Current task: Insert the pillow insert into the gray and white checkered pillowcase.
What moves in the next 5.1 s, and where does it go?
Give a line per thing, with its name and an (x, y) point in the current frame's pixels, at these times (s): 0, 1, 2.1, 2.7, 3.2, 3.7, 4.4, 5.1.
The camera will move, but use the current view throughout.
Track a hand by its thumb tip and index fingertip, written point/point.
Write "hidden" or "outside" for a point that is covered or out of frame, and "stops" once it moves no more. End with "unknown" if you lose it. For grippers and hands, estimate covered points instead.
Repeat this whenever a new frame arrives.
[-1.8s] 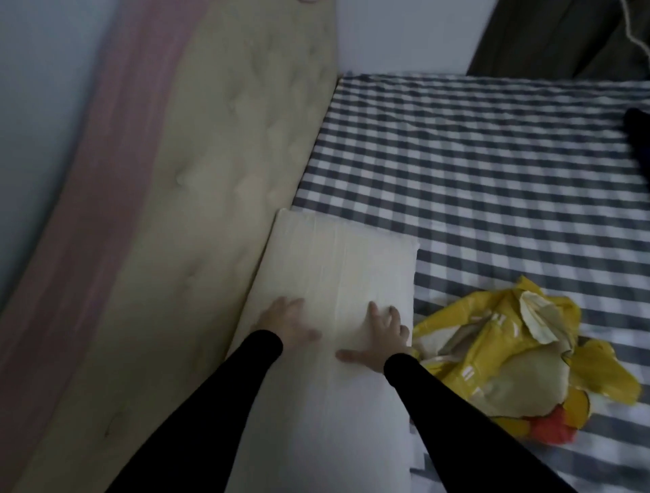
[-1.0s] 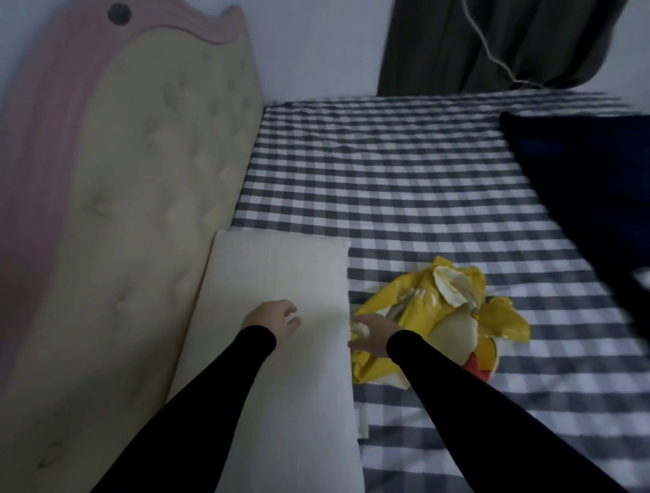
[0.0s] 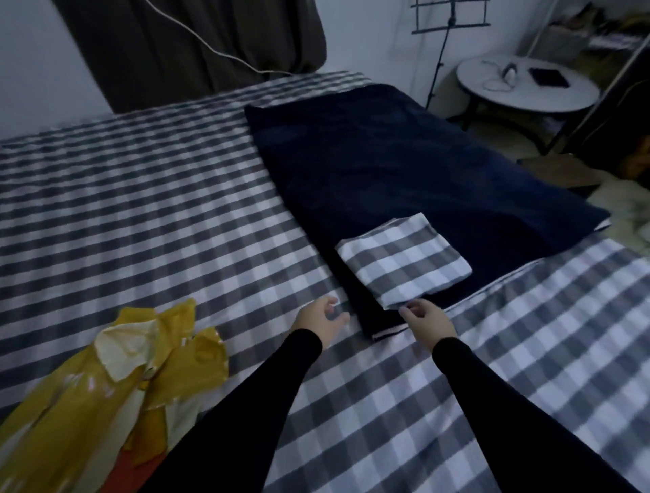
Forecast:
gray and white checkered pillowcase: (403, 260) (367, 279) outside outside outside outside outside outside
left hand: (349, 313)/(338, 303) (342, 258)/(339, 264) outside outside outside unknown
right hand: (401, 308)/(404, 306) (398, 254)/(395, 257) outside outside unknown

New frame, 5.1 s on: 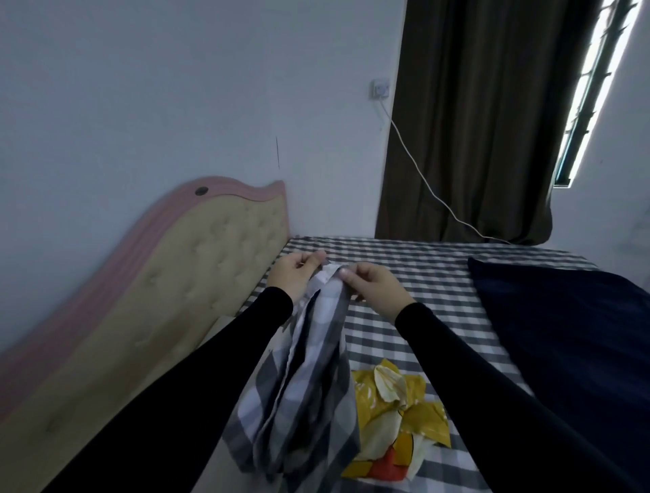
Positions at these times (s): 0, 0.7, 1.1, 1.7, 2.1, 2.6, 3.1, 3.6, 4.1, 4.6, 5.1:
gray and white checkered pillowcase: (305, 386) (343, 386) (350, 375) (316, 407) (310, 417) (337, 419) (314, 419) (304, 386) (336, 364) (334, 358) (346, 363)
left hand: (323, 250)/(327, 266) (352, 245)/(342, 273) (285, 231)/(295, 250) (264, 295)/(256, 308) (249, 291)/(244, 306) (339, 328)/(320, 331) (342, 321)/(334, 307) (324, 249)/(313, 273) (345, 227)/(336, 244) (286, 233)/(282, 253) (284, 260)/(282, 272)
right hand: (339, 272)/(341, 286) (351, 260)/(348, 268) (354, 311)/(354, 311) (364, 326)/(366, 345) (359, 367)/(364, 379) (358, 378)/(363, 368) (342, 312)/(337, 324) (359, 298)/(357, 311) (336, 288)/(341, 285) (369, 314)/(364, 333) (354, 332)/(364, 335)

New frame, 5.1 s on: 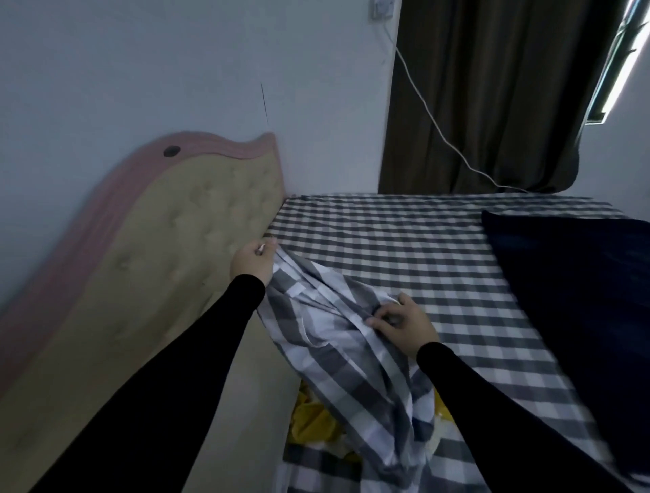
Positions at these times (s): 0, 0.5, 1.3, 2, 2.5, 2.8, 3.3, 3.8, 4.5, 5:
white pillow insert: (249, 396) (249, 396) (249, 396) (249, 396) (249, 396) (249, 396) (249, 396) (249, 396) (227, 390) (233, 388)
gray and white checkered pillowcase: (355, 361) (346, 346) (374, 208) (385, 387) (385, 400) (378, 393) (382, 368) (360, 363) (346, 343) (339, 355)
left hand: (272, 238)/(272, 252) (259, 247)/(257, 256) (285, 139)/(287, 149) (277, 340)/(274, 349) (281, 347)/(280, 355) (310, 368)/(306, 366) (297, 359)/(298, 356) (245, 349)/(235, 357) (212, 344)/(173, 355) (214, 344)/(187, 363)
right hand: (364, 322)/(376, 327) (358, 303)/(369, 319) (414, 125)/(410, 134) (420, 343)/(434, 354) (420, 362)/(427, 379) (396, 370)/(403, 360) (312, 370)/(318, 365) (282, 344)/(296, 352) (269, 334)/(286, 338) (287, 324)/(299, 330)

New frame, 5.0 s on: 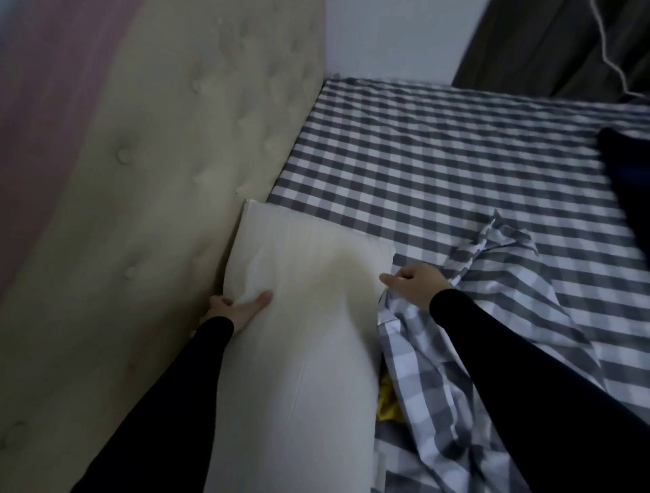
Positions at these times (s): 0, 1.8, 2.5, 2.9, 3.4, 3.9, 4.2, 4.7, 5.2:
white pillow insert: (300, 351) hidden hidden hidden outside outside outside hidden hidden
gray and white checkered pillowcase: (477, 341) outside outside outside outside outside outside outside outside
right hand: (382, 275)/(407, 290) outside outside outside outside outside outside outside outside

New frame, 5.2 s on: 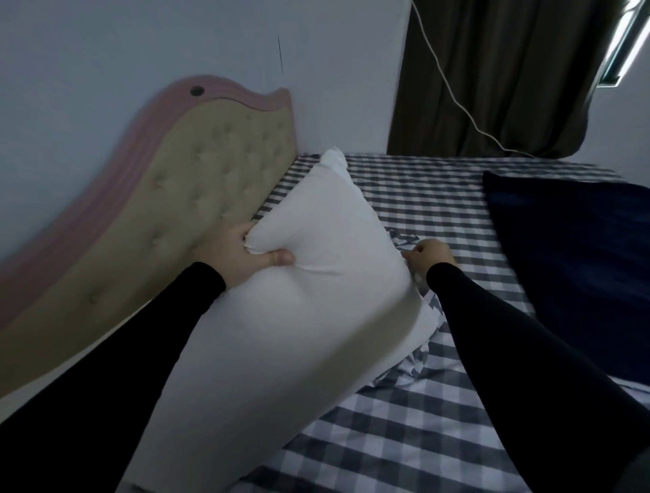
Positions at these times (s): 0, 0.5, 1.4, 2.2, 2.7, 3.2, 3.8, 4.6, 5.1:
white pillow insert: (269, 335) (262, 337) (290, 340) (288, 367) (276, 357) (259, 349) (257, 349) (273, 323) (272, 310)
gray and white checkered pillowcase: (418, 351) (403, 315) (414, 295) (402, 277) (368, 276) (348, 273) (335, 289) (326, 257) (343, 265)
left hand: (296, 258)/(281, 243) (290, 232)/(265, 238) (343, 258)/(319, 259) (322, 289)/(312, 285) (290, 281)/(296, 289) (275, 310)/(268, 299) (245, 322)/(238, 303) (248, 287)/(240, 294) (325, 349)/(327, 332)
right hand: (407, 252)/(412, 261) (408, 250)/(419, 263) (371, 171)/(375, 193) (346, 265)/(347, 270) (298, 275)/(300, 291) (288, 281)/(292, 281) (285, 308)/(294, 305) (310, 293)/(316, 298) (369, 312)/(381, 322)

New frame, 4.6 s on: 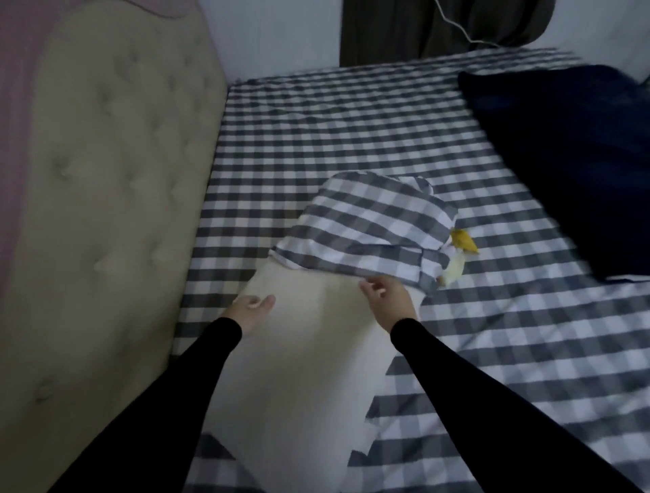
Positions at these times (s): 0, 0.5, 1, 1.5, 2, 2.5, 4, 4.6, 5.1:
white pillow insert: (320, 330) (313, 315) (324, 301) (312, 295) (338, 293) (324, 296) (315, 307) (344, 335) (396, 359)
gray and white checkered pillowcase: (366, 229) (372, 229) (374, 227) (385, 221) (417, 177) (391, 177) (381, 173) (388, 223) (413, 256)
left hand: (273, 296)/(259, 304) (402, 346)/(390, 321) (396, 346)/(384, 286) (356, 298)/(350, 282) (362, 242)/(350, 243) (344, 241)/(330, 238) (323, 281)/(295, 243) (339, 303)/(328, 288) (361, 305)/(344, 305)
right hand: (361, 282)/(365, 284) (425, 280)/(434, 285) (417, 272)/(424, 280) (415, 259)/(420, 271) (425, 197)/(419, 222) (354, 237)/(368, 230) (344, 214)/(343, 211) (381, 279)/(381, 283) (472, 311)/(470, 324)

